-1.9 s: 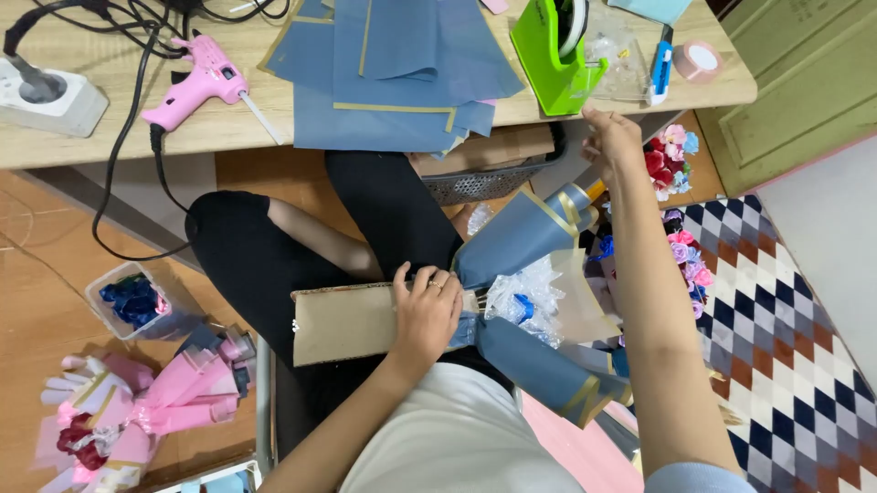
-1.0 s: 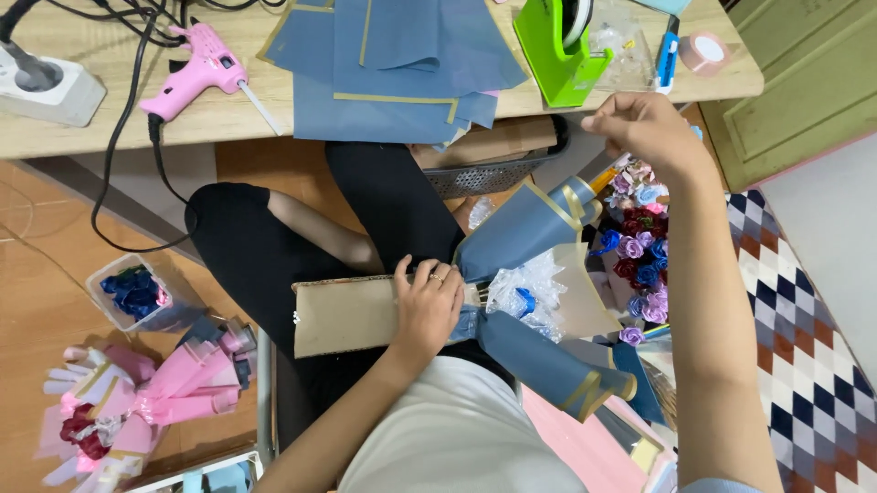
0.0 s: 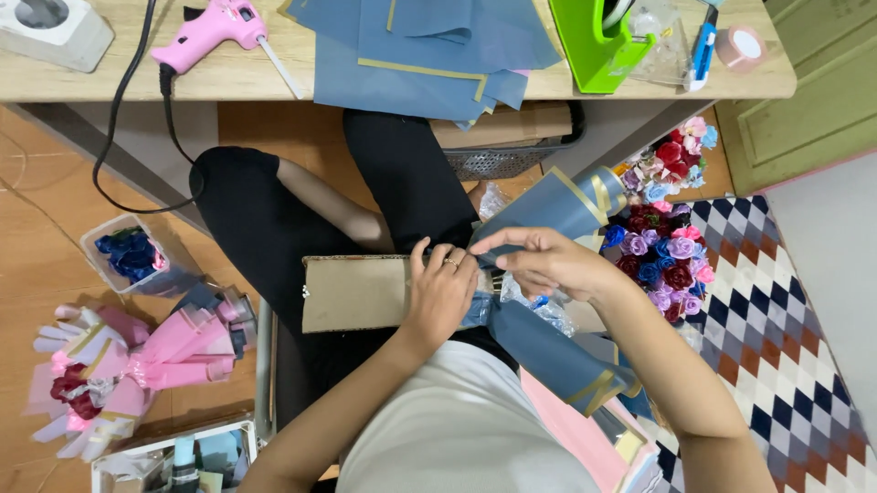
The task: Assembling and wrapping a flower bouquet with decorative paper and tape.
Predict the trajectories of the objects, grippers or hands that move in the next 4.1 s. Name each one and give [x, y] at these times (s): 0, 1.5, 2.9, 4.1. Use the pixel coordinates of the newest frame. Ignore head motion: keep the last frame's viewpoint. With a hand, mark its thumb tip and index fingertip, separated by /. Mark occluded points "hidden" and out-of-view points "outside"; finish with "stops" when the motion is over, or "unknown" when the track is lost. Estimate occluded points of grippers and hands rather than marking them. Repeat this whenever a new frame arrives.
strip of clear tape: [480, 260] [473, 248] [478, 272] [485, 280]
right hand: [498, 263]/[472, 252] [488, 238]/[463, 234] [488, 270]/[473, 268] [490, 293]/[482, 274]

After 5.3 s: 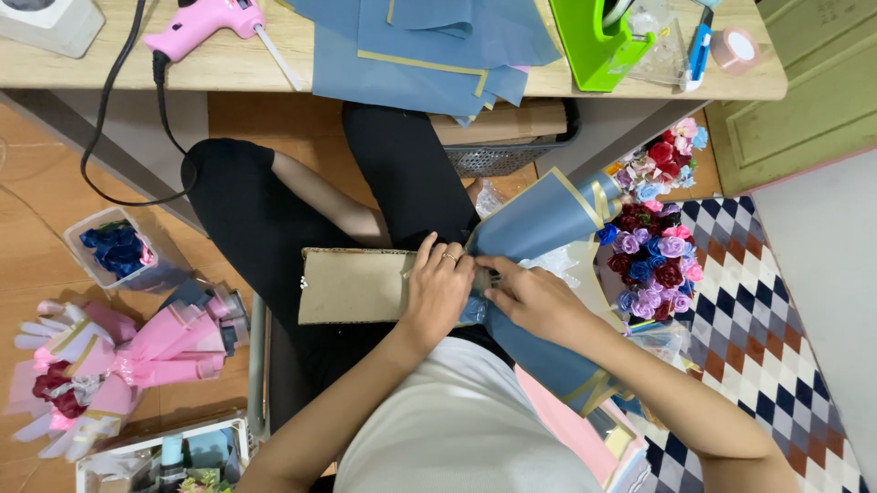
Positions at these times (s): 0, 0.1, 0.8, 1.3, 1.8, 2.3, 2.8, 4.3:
right hand: [491, 290]/[480, 263] [495, 294]/[485, 270] [506, 288]/[498, 278] [525, 283]/[522, 288] [500, 294]/[502, 300] [498, 293]/[500, 298] [496, 292]/[500, 296] [489, 315]/[500, 320]

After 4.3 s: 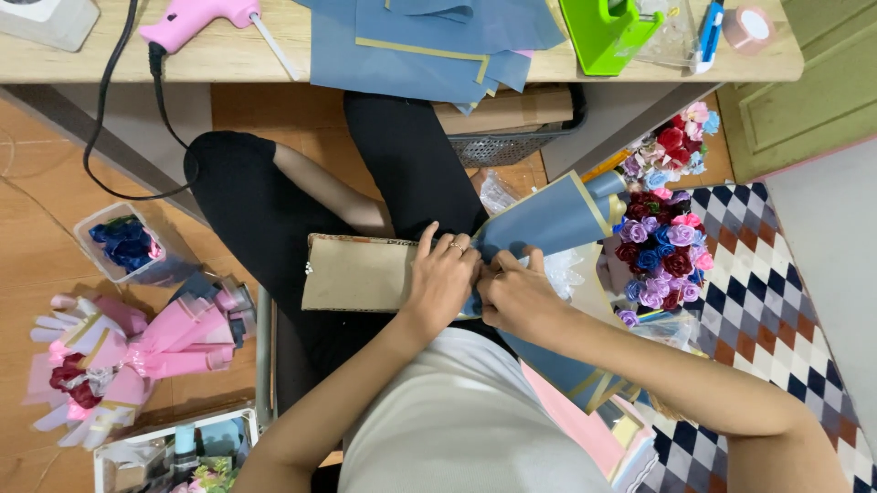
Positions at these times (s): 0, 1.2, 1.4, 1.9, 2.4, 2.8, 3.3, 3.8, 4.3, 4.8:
blue paper-wrapped bouquet with cardboard handle: [514, 275] [513, 277] [514, 276] [512, 277] [511, 279] [513, 283] [511, 290] stops
left hand: [482, 258]/[472, 260] [478, 262]/[470, 260] [478, 263]/[472, 259] [478, 263]/[471, 261] [476, 265]/[470, 258] [479, 268]/[471, 267] [481, 272]/[468, 271] stops
right hand: [492, 307]/[503, 312] [482, 248]/[477, 233] [473, 235]/[473, 232] [466, 232]/[462, 232] [467, 232]/[468, 237] [465, 238]/[467, 240] [466, 250]/[468, 248] [469, 253]/[469, 250] [475, 251]/[474, 245] [482, 238]/[474, 228]

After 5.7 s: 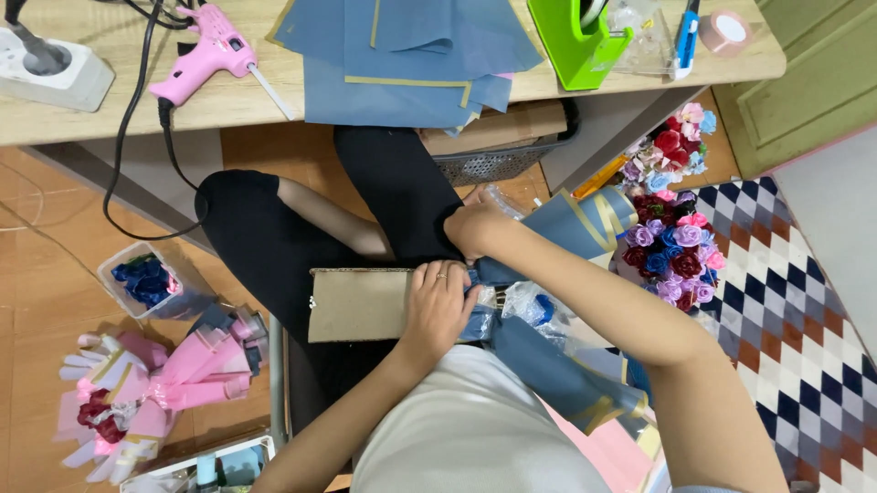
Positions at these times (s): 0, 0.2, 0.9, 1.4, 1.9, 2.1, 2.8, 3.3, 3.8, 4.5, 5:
blue paper-wrapped bouquet with cardboard handle: [513, 300] [511, 296] [514, 294] [520, 290] [522, 283] [541, 236] [433, 132] [407, 133] [384, 141] [383, 136] [384, 132]
left hand: [484, 286]/[463, 286] [484, 283]/[466, 276] [480, 280]/[474, 275] [481, 282]/[469, 264] [475, 304]/[445, 279] [484, 264]/[454, 247] [439, 200]/[416, 198] [423, 201]/[389, 186] [403, 209]/[370, 198] [394, 210]/[352, 179] [372, 209]/[349, 179]
right hand: [474, 254]/[466, 238] [476, 244]/[466, 246] [491, 349]/[488, 333] [494, 342]/[494, 339] [514, 336]/[522, 336] [538, 302]/[549, 304] [520, 163]/[523, 171] [460, 137]/[453, 127] [456, 151]/[455, 146] [598, 17]/[602, 30] [632, 19]/[638, 23]

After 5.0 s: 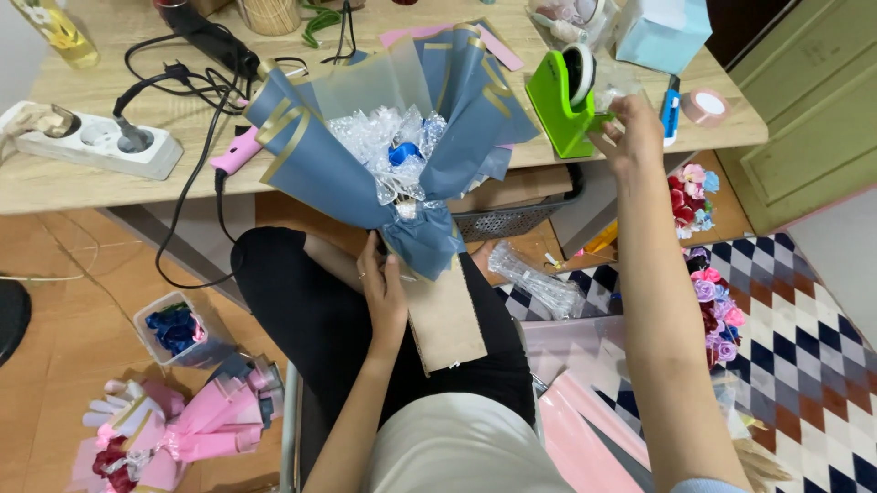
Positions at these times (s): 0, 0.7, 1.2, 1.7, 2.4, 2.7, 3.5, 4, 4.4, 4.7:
strip of clear tape: [604, 104] [594, 145] [622, 188] [500, 301] [475, 314] [470, 308] [452, 278] [402, 230] [392, 225] [394, 226]
left hand: [390, 258]/[371, 232] [370, 265]/[358, 243] [375, 277]/[362, 252] [510, 347]/[493, 278] [464, 322]/[464, 319] [449, 316]/[453, 314] [431, 296]/[433, 298] [378, 250]/[381, 253] [371, 240]/[378, 245] [372, 242]/[378, 244]
right hand: [613, 100]/[620, 102] [600, 163]/[600, 167] [631, 188]/[630, 188] [520, 327]/[509, 333] [503, 315]/[499, 325] [504, 310]/[500, 319] [484, 270]/[466, 241] [428, 219]/[424, 220] [417, 214]/[409, 208] [419, 215]/[414, 213]

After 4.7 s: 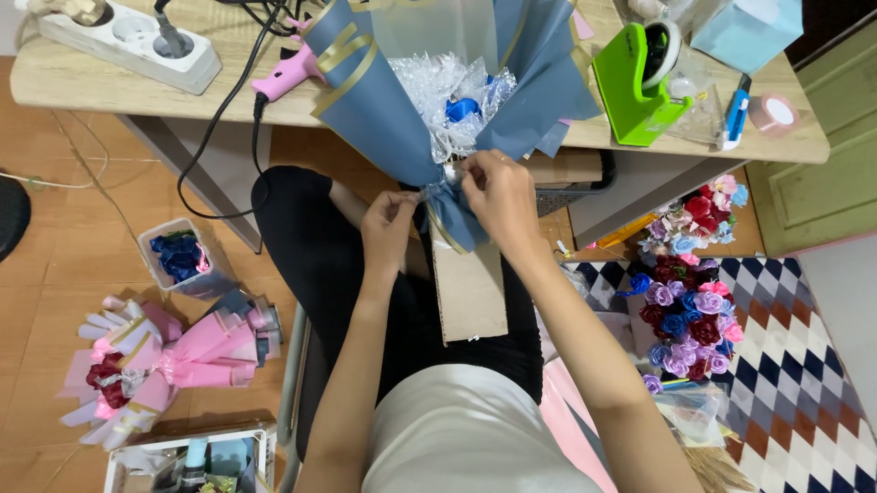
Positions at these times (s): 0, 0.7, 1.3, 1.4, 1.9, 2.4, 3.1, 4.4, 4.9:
left hand: [412, 197]/[417, 200] [408, 197]/[416, 198] [411, 193]/[419, 198] [412, 193]/[419, 199] [413, 193]/[417, 198] [414, 191]/[419, 198] [415, 191]/[419, 195] [424, 190]/[427, 190] [421, 188]/[413, 182]
right hand: [468, 176]/[464, 174] [467, 169]/[462, 166] [468, 167]/[463, 167] [470, 166]/[465, 169] [469, 156]/[467, 167] [449, 209]/[448, 186] [444, 203]/[449, 168] stops

